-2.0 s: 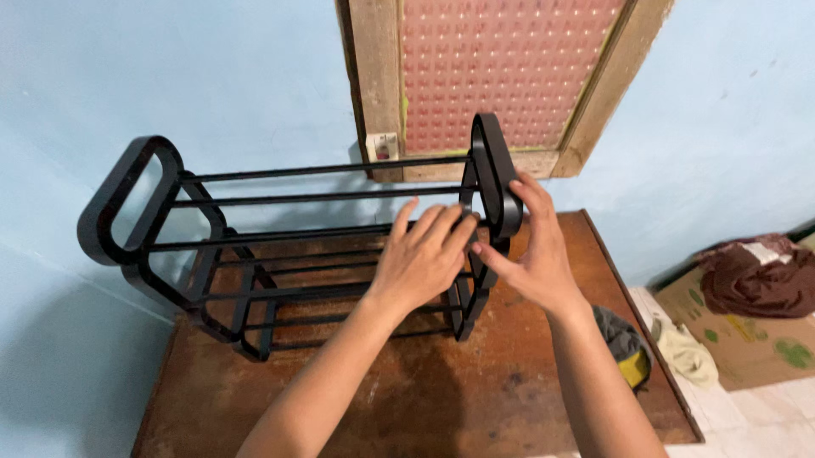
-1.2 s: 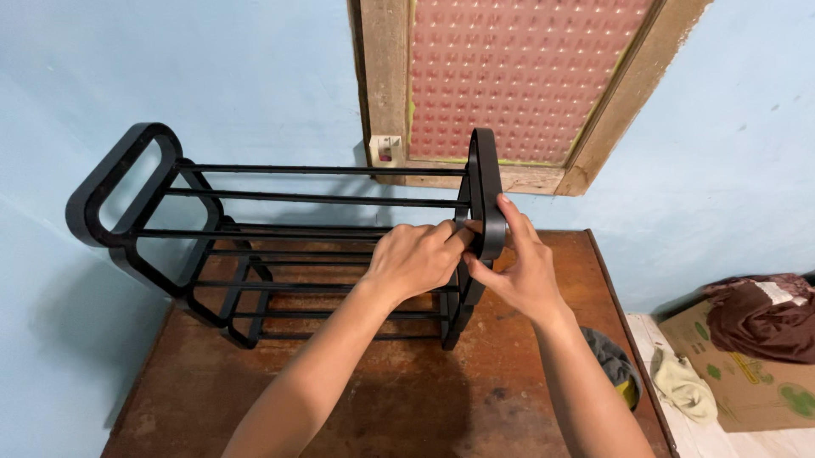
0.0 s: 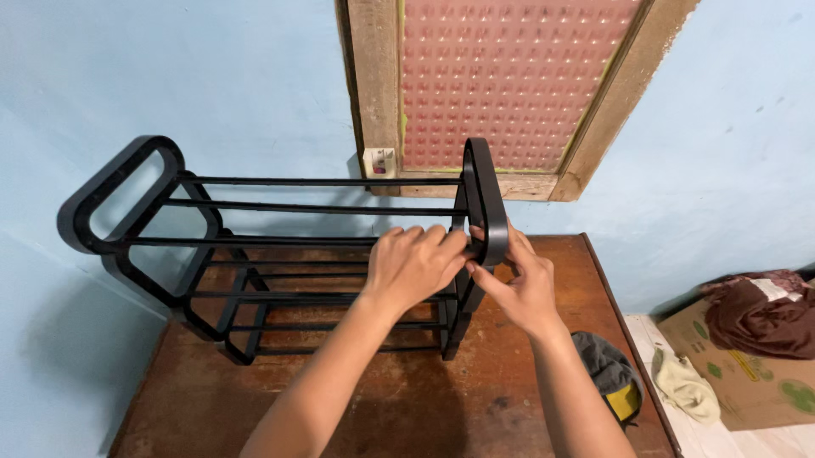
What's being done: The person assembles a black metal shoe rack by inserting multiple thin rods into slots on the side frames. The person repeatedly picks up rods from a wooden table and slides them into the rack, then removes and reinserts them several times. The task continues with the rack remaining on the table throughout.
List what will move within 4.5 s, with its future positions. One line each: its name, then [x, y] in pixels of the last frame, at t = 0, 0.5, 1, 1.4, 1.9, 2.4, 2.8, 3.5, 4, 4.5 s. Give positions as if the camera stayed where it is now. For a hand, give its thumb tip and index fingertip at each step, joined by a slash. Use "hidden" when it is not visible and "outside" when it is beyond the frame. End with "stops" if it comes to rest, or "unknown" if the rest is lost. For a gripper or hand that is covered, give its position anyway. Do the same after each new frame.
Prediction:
thin black metal rod: [299, 240] [299, 247] [299, 247] [312, 251] [330, 247] [325, 246] [322, 247] [317, 246] [325, 248] [328, 243]
left hand: [465, 256]/[451, 246] [443, 251]/[448, 223] [234, 305]/[225, 287] [89, 283]/[56, 255] [122, 275]/[110, 249] [124, 277]/[114, 250] [128, 277]/[117, 254] [128, 278]/[123, 261] [129, 277]/[126, 260] [128, 275]/[125, 254]
right hand: [470, 265]/[480, 226] [481, 270]/[530, 241] [256, 301]/[252, 283] [119, 255]/[140, 244] [144, 266]/[166, 274] [151, 264]/[164, 260] [153, 267]/[160, 254] [135, 267]/[150, 268] [153, 268]/[165, 254] [143, 263]/[157, 266]

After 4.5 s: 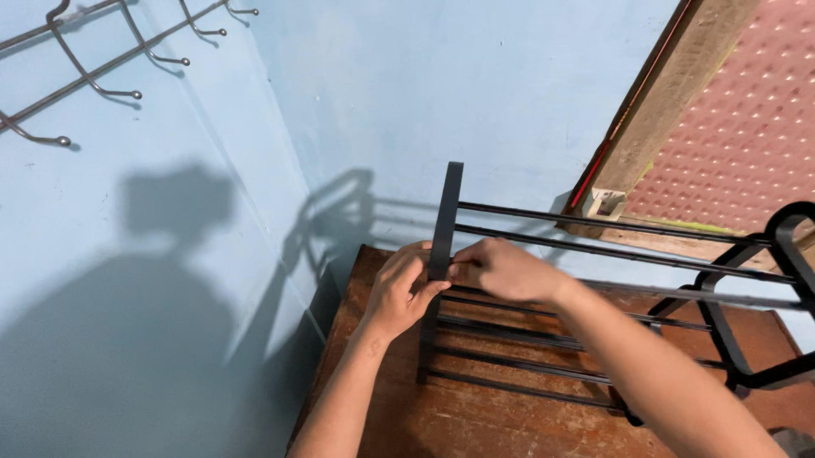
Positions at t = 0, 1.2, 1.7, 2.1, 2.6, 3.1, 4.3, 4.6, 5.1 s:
thin black metal rod: [627, 289] [606, 281] [617, 329] [696, 412] outside [708, 435] [768, 444] stops
left hand: [451, 283]/[438, 261] [435, 316]/[437, 305] [572, 430]/[574, 392] outside outside outside [756, 428]/[761, 418] [781, 368]/[794, 362] [802, 287]/outside
right hand: [451, 272]/[448, 277] [468, 364]/[461, 346] outside outside outside outside outside/[810, 443] outside outside

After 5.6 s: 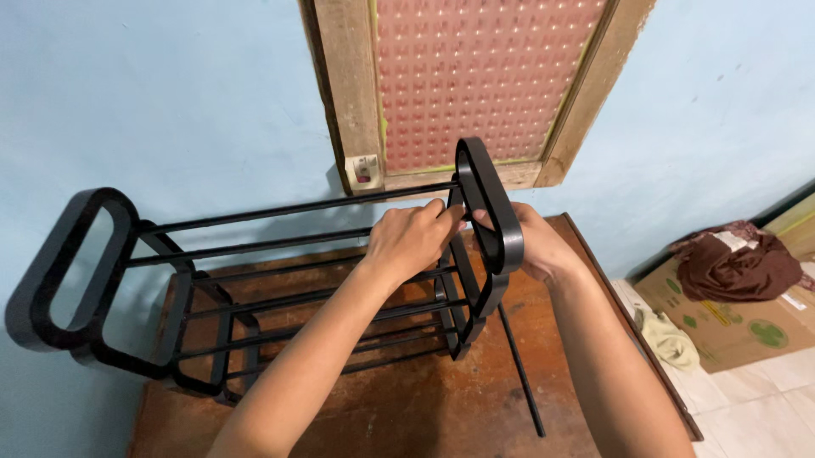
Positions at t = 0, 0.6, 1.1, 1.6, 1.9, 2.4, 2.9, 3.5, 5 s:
left hand: [457, 226]/[453, 213] [459, 232]/[452, 230] [468, 236]/[458, 223] [474, 237]/[463, 227] [468, 234]/[452, 231] [451, 233]/[446, 218] [466, 232]/[453, 225] [473, 230]/[463, 217] [472, 228]/[473, 217]
right hand: [479, 211]/[471, 217] [484, 221]/[482, 232] [483, 219]/[487, 227] [483, 221]/[482, 233] [494, 216]/[500, 221] [506, 229]/[495, 219] [485, 225]/[478, 230] [485, 221]/[479, 231] [496, 226]/[497, 229]

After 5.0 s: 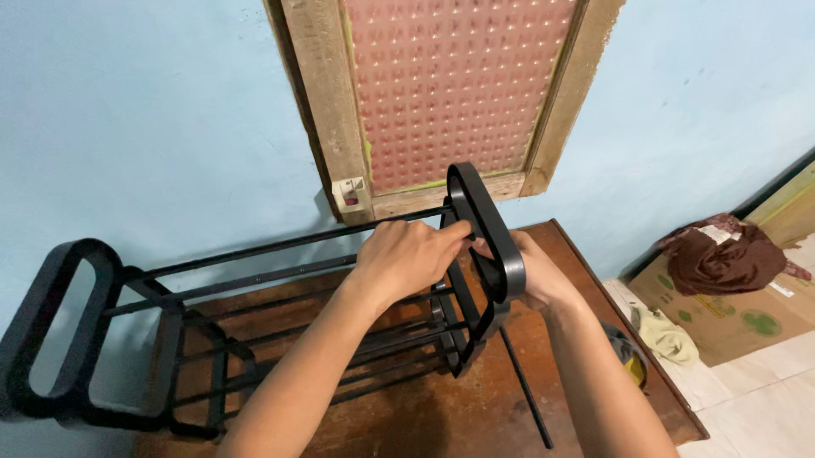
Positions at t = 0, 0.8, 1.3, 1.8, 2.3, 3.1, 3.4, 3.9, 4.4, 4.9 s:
thin black metal rod: [516, 364] [516, 364] [516, 364] [516, 364] [516, 364] [516, 364] [525, 329] [517, 340] stops
thin black metal rod: [287, 274] [333, 278] [360, 310] [438, 355] [552, 319] [516, 324] [515, 325] [512, 324] [523, 340] [523, 340]
left hand: [460, 245]/[460, 234] [449, 278]/[476, 263] [483, 366]/[511, 358] outside outside/[610, 443] [546, 427]/[531, 393] [552, 427]/[538, 388] [553, 425]/[537, 388] [541, 418]/[531, 391] [449, 389]/[454, 372]
right hand: [484, 240]/[486, 242] [516, 278]/[515, 264] [518, 366]/[520, 351] outside outside/[585, 454] [554, 402]/[551, 378] [550, 399]/[547, 380] [554, 407]/[546, 382] [567, 394]/[562, 379] [530, 343]/[522, 339]

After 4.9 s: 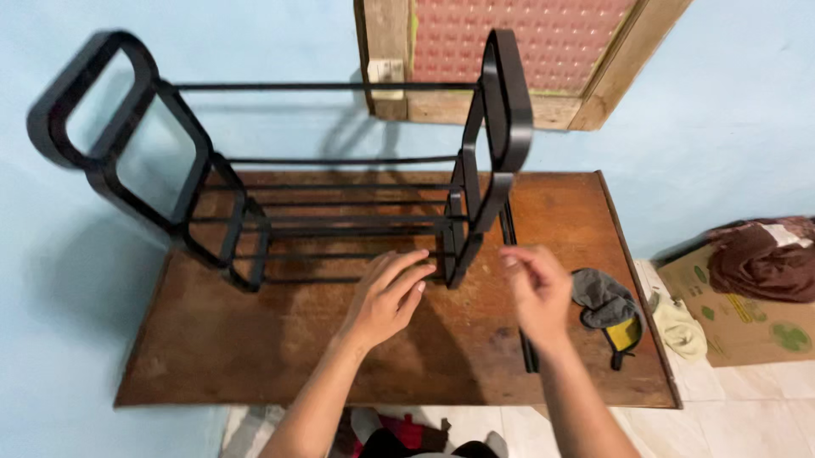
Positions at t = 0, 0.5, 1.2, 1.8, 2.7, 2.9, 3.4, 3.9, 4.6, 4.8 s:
thin black metal rod: [325, 87] [325, 87] [323, 104] [320, 101] [328, 84] [316, 73] [316, 73] [331, 95] [336, 97] [333, 90]
left hand: [422, 281]/[430, 266] [404, 145]/[413, 130] [466, 103]/[468, 92] [465, 111]/[465, 104] [444, 107]/[461, 82] [406, 101]/[419, 67] [223, 94]/[228, 87] [131, 72]/[149, 57] [140, 89]/[145, 58] [137, 86]/[147, 58]
right hand: [511, 259]/[505, 254] [551, 118]/[543, 110] [493, 62]/[492, 41] [496, 69]/[495, 47] [487, 54]/[504, 27] [439, 61]/[455, 13] [240, 101]/[233, 72] [185, 110]/[196, 101] [196, 110]/[200, 119] [191, 111]/[208, 117]

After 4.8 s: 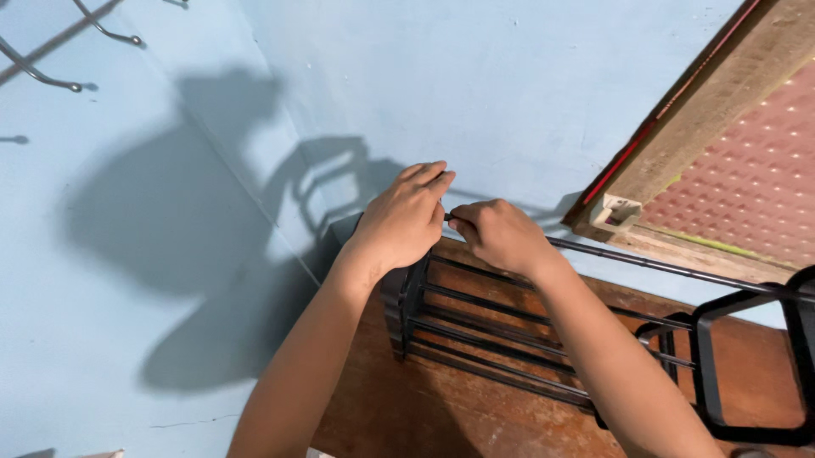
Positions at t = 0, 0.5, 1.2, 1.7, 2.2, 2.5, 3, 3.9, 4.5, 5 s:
thin black metal rod: [618, 257] [641, 294] [608, 333] outside outside outside outside stops
left hand: [432, 204]/[443, 174] [497, 260]/[518, 244] [531, 394]/[541, 370] outside outside outside outside outside outside [685, 425]/[707, 411]
right hand: [456, 226]/[462, 231] [471, 308]/[475, 290] outside outside outside outside outside outside outside [713, 429]/[753, 416]

